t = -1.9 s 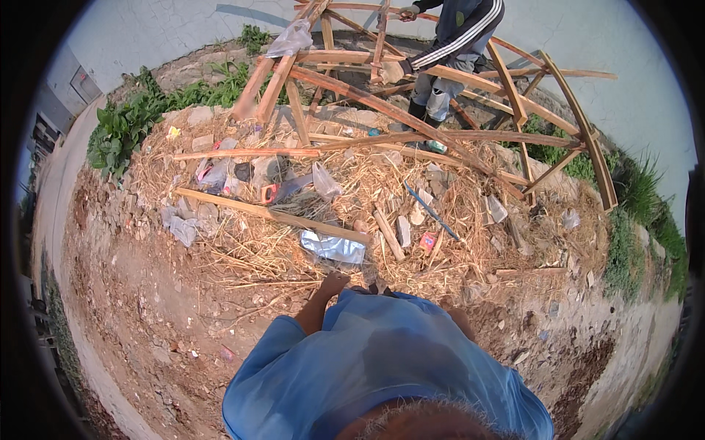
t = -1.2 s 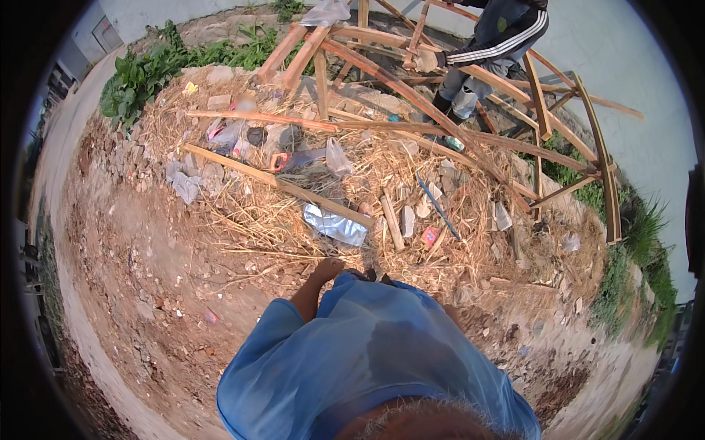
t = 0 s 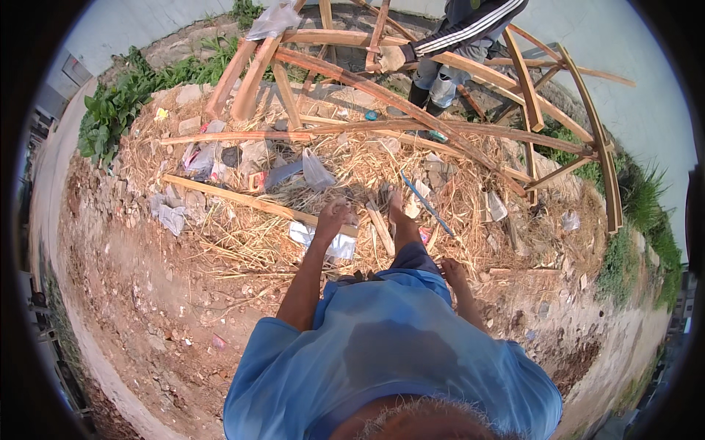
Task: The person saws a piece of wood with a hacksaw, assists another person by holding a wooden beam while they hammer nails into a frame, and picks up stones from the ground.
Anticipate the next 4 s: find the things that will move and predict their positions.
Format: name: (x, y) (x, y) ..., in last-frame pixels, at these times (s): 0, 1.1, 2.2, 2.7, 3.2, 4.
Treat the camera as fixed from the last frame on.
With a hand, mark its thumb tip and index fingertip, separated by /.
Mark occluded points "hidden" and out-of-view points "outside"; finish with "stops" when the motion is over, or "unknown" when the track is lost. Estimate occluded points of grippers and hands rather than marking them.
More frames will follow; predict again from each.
left hand: (345, 207)/(342, 201) (370, 57)/(371, 63) (367, 63)/(367, 63) stops
right hand: (440, 262)/(438, 261) (412, 31)/(408, 33) (370, 56)/(375, 59) (368, 48)/(375, 54) stops

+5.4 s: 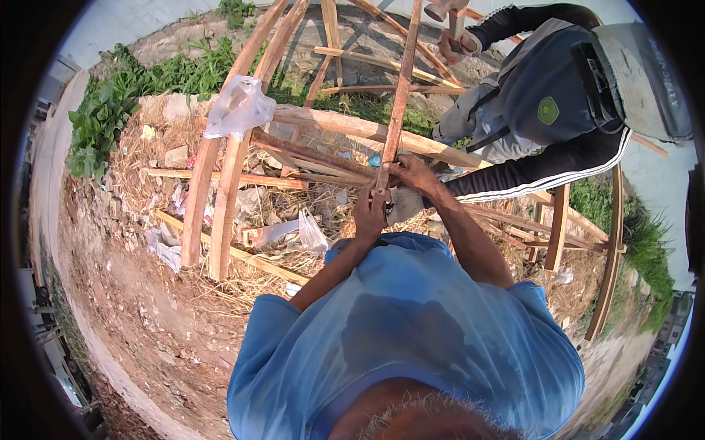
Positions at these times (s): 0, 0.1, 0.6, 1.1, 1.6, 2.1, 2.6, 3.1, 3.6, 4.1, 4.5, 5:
left hand: (379, 193)/(377, 184) (380, 192)/(377, 183) (381, 190)/(379, 180) (381, 190)/(379, 180) (381, 189)/(377, 180) (383, 192)/(378, 183) (390, 193)/(379, 183) (326, 275)/(323, 275) (349, 330)/(350, 329) (315, 363)/(322, 363) (284, 373)/(289, 372) (259, 377)/(263, 376)
right hand: (385, 166)/(387, 170) (385, 165)/(387, 169) (388, 165)/(388, 167) (387, 163)/(388, 168) (389, 165)/(388, 169) (393, 171)/(402, 171) (410, 234)/(411, 225) (438, 248)/(437, 238) (436, 225)/(434, 216) (459, 266)/(461, 262) (407, 329)/(407, 329) (374, 367)/(379, 364)

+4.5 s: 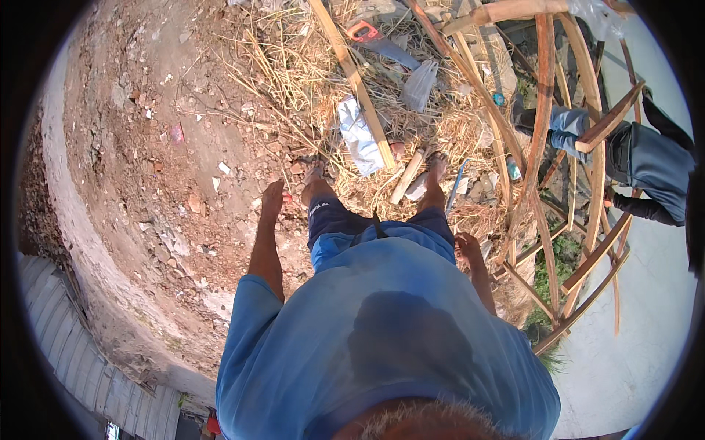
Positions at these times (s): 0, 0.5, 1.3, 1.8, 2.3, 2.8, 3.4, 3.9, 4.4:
left hand: (283, 179)/(285, 182) (245, 162)/(247, 165) (313, 205)/(313, 199) (308, 252)/(306, 243) (348, 307)/(346, 294) (362, 367)/(363, 359) (349, 370)/(351, 363) (338, 369)/(339, 362) (353, 390)/(355, 385)
right hand: (459, 238)/(456, 238) (419, 249)/(420, 250) (325, 319)/(326, 319) (291, 313)/(290, 312) (313, 346)/(313, 341) (269, 354)/(266, 350) (289, 377)/(289, 372) (287, 374)/(286, 369) (297, 384)/(296, 381)

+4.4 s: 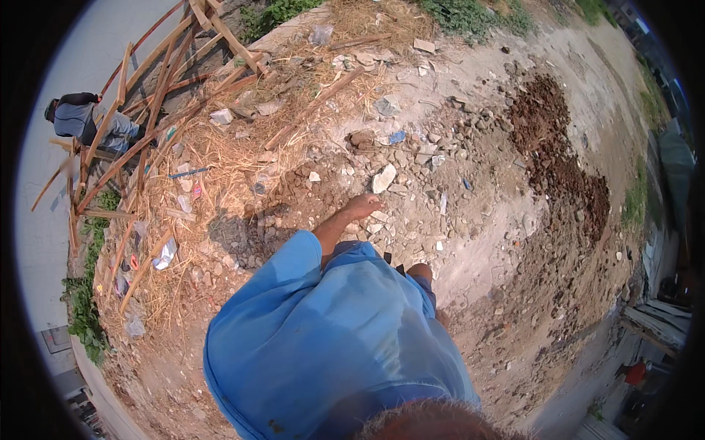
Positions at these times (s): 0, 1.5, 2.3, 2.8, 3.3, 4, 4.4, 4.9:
short dark brown wooden beam: (314, 107) (314, 107) (314, 107) (292, 122) (294, 64) (242, 17) (223, 22) (239, 66)
left hand: (358, 210)/(354, 208) (245, 122)/(242, 126) (163, 46)/(150, 53) (149, 50)/(138, 59) (160, 49)/(151, 53) (174, 48)/(159, 61) (244, 42)/(223, 49) (249, 94)/(237, 99)
right hand: (422, 310)/(422, 309) (330, 100)/(332, 104) (320, 80)/(324, 84) (322, 89)/(325, 94) (316, 37)/(325, 38) (243, 2)/(249, 3) outside (228, 43)/(229, 37)

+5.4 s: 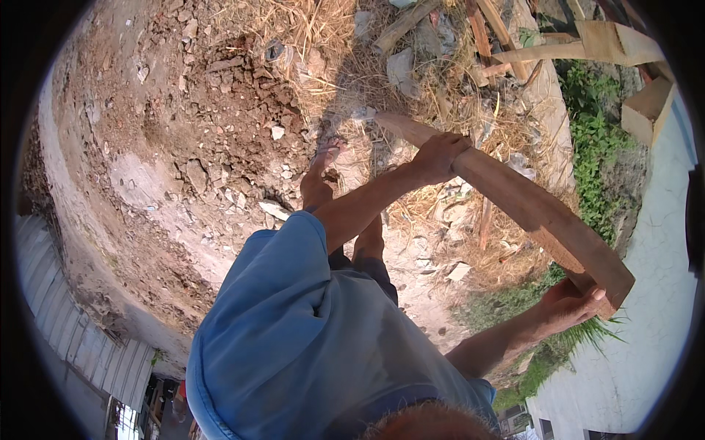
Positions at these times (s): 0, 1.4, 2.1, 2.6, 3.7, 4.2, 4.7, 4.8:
short dark brown wooden beam: (507, 190) (479, 80) (565, 189) (572, 244) (524, 214) (472, 192) (476, 140) (476, 140)
right hand: (602, 295)/(610, 270) (572, 86)/(570, 85) (648, 292)/(651, 245) (628, 337)/(632, 305) (605, 225)/(602, 220) (540, 172)/(545, 181) (437, 201)/(436, 203) (411, 196)/(411, 197)

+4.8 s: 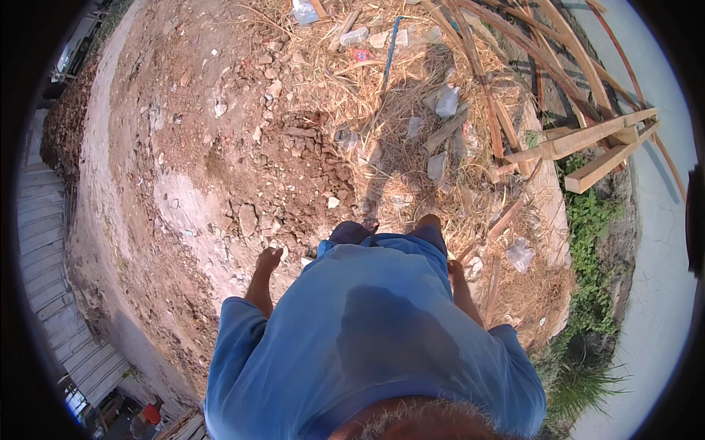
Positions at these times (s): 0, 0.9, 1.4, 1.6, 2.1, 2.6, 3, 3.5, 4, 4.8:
long pale yellow wooden plank: (317, 7) (317, 7) (317, 7) (317, 7) (317, 7) outside outside outside stops
left hand: (291, 248)/(284, 249) (234, 107)/(237, 110) (262, 118)/(264, 120) (251, 80)/(252, 83) (266, 38)/(263, 39) (264, 40)/(261, 42) (266, 33)/(263, 34) (237, 55)/(235, 61) (222, 16)/(224, 20) outside
right hand: (448, 262)/(448, 263) (385, 110)/(386, 114) (354, 30)/(360, 32) (330, 26)/(339, 26) (325, 18)/(335, 15) (331, 22)/(343, 14) (307, 14)/(316, 15) (304, 19)/(312, 21) outside outside

